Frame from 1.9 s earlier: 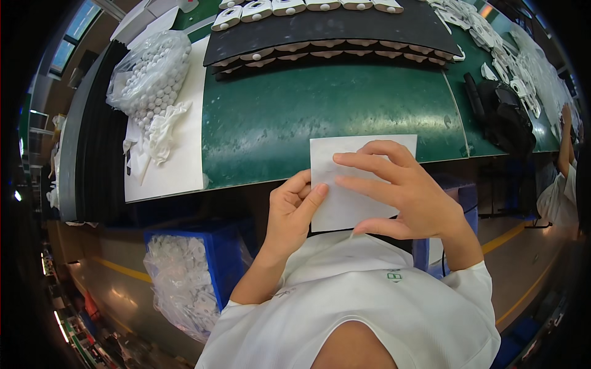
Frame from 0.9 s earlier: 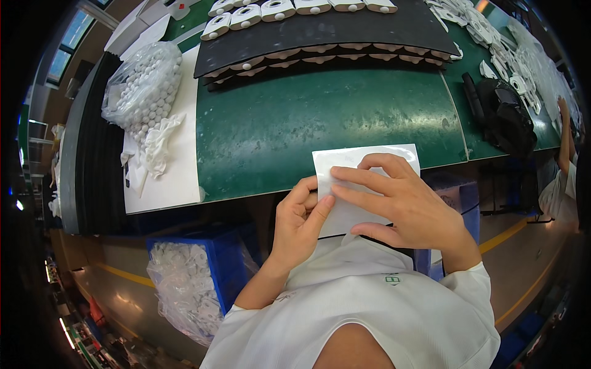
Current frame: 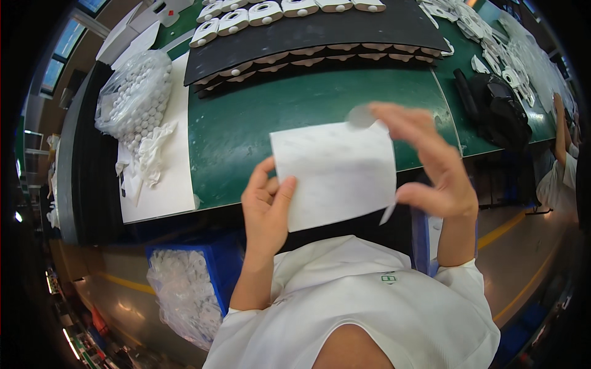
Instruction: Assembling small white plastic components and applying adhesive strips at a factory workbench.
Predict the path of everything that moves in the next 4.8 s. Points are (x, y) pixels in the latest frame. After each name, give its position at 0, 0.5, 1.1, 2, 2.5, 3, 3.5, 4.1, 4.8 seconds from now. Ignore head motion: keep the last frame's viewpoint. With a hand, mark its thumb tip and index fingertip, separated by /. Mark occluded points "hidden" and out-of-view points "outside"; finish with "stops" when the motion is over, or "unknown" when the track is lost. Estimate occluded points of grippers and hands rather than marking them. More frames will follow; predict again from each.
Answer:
white 3M adhesive sheet: (336, 173) (319, 149) (319, 145) (324, 119) (322, 111) (316, 128) (308, 138) (288, 119) (323, 135)
translucent round adhesive pad: (361, 116) (410, 86) (404, 91) (410, 87) stops
translucent round adhesive pad: (388, 213) (430, 150) (429, 149) (442, 144) (441, 146) (439, 144) (436, 142) (438, 141) (442, 146)
left hand: (293, 178)/(285, 156) (269, 152)/(239, 125) (318, 199)/(320, 186) (306, 170)/(307, 133) (324, 195)/(298, 121) (295, 218)/(281, 161) (296, 215)/(308, 185) (367, 219)/(369, 178) (335, 185)/(330, 127)
right hand: (397, 205)/(382, 118) (436, 140)/(424, 92) (432, 134)/(418, 96) (443, 126)/(423, 93) stops

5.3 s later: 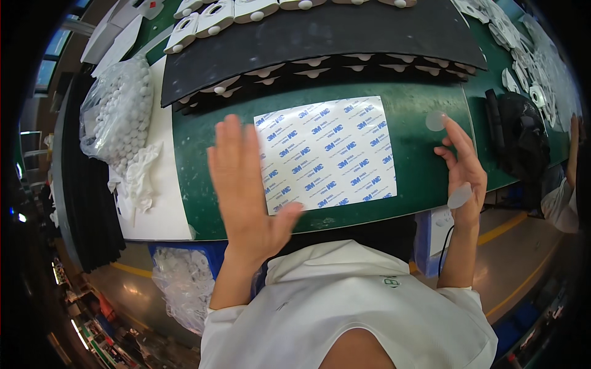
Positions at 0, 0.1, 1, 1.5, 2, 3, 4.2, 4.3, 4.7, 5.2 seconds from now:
translucent round adhesive pad: (436, 121) (434, 120) (403, 128) (426, 120) (429, 118) (415, 134) (388, 142) (389, 143) stops
translucent round adhesive pad: (460, 196) (458, 195) (404, 207) (439, 183) (444, 177) (417, 203) (378, 219) (380, 219) (379, 226) (375, 228)
left hand: (326, 209)/(269, 130) (333, 215)/(300, 143) (371, 233)/(348, 151) outside unknown
right hand: (465, 186)/(448, 125) (464, 186)/(447, 124) (403, 201)/(416, 133) (442, 187)/(438, 122) (445, 181)/(440, 120) (420, 201)/(425, 134) (388, 214)/(402, 154) (388, 215)/(402, 155) (387, 221)/(399, 161) (386, 221)/(396, 165)

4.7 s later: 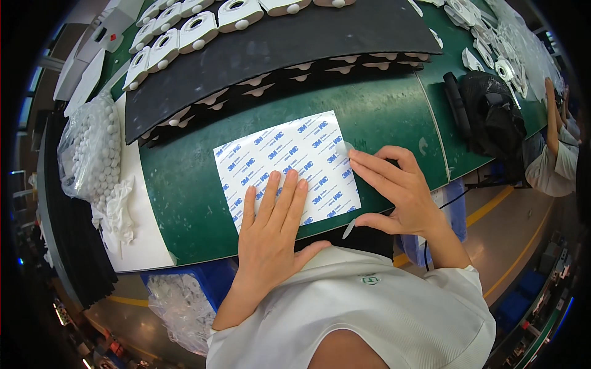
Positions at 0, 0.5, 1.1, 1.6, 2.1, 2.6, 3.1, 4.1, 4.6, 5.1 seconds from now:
translucent round adhesive pad: (349, 229) (345, 231) (284, 169) (222, 187) (225, 188) hidden hidden (223, 188) stops
right hand: (355, 223)/(357, 163) (354, 223)/(355, 167) (309, 164)/(297, 150) (239, 184)/(237, 183) (242, 190)/(241, 185) (243, 243)/(226, 220) (325, 135)/(316, 102) (327, 122)/(335, 113) (345, 117)/(355, 104) (375, 129)/(360, 121)

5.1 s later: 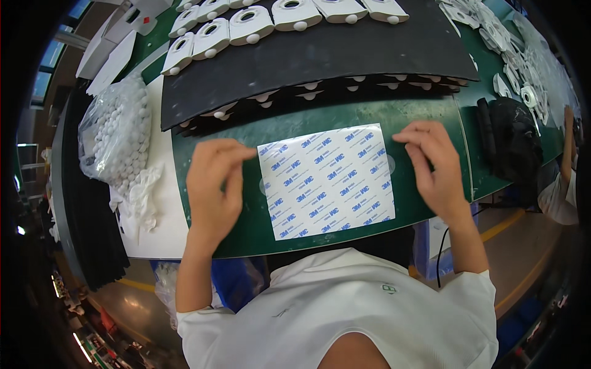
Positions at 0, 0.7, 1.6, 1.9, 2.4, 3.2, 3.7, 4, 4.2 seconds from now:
translucent round adhesive pad: (263, 186) (263, 186) (263, 186) (267, 183) (240, 179) (298, 161) (268, 192) stops
left hand: (238, 165)/(246, 153) (234, 181)/(249, 175) (273, 211)/(271, 202) (327, 239)/(331, 223) (353, 254)/(339, 192) (321, 235)/(309, 202) (331, 234)/(307, 201) (331, 236)/(307, 202) (334, 239)/(307, 201)
right hand: (415, 146)/(403, 136) (408, 148)/(407, 139) (297, 173)/(295, 152) (282, 185)/(275, 166) (262, 168)/(255, 150) (310, 161)/(298, 143) (273, 179)/(259, 167) (270, 182)/(256, 172) (268, 176)/(250, 163)

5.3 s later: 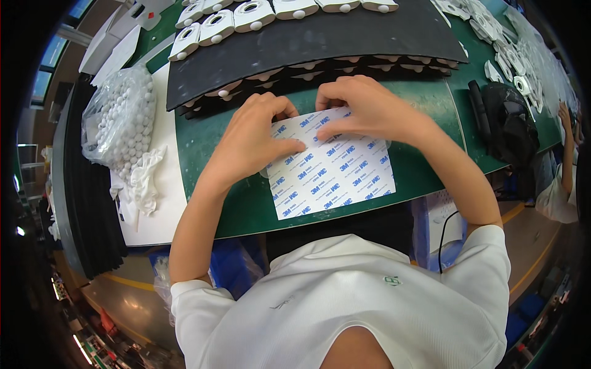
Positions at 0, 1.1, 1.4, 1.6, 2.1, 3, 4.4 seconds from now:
left hand: (297, 144)/(290, 122) (271, 140)/(248, 139) (250, 146)/(228, 146) (231, 149)/(210, 153) (156, 210)/(152, 199) (173, 164)/(157, 146) (264, 141)/(276, 131)
right hand: (329, 141)/(328, 114) (384, 125)/(403, 109) (389, 124)/(405, 108) (400, 125)/(406, 111) (413, 110)/(406, 101) (363, 129)/(362, 102) (367, 117)/(372, 110)

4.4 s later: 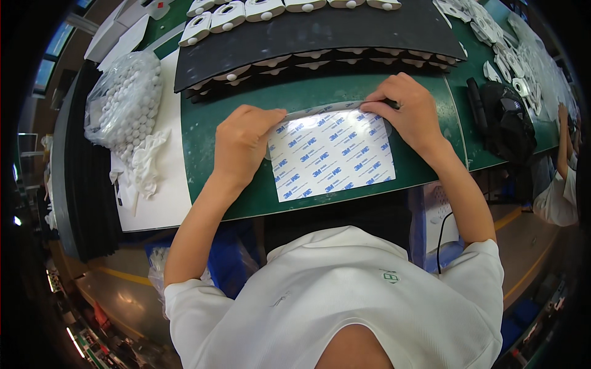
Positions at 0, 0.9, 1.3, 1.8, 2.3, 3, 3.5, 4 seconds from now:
left hand: (269, 126)/(281, 116) (301, 165)/(308, 138) (278, 165)/(286, 140) (250, 157)/(251, 136) (277, 178)/(274, 151) (168, 180)/(144, 162) (93, 211)/(80, 204) (107, 176)/(97, 171)
right hand: (369, 108)/(374, 101) (331, 180)/(318, 122) (374, 160)/(371, 110) (397, 142)/(399, 106) (397, 139)/(398, 110) (414, 129)/(410, 108) (412, 129)/(410, 107) (409, 126)/(407, 106)

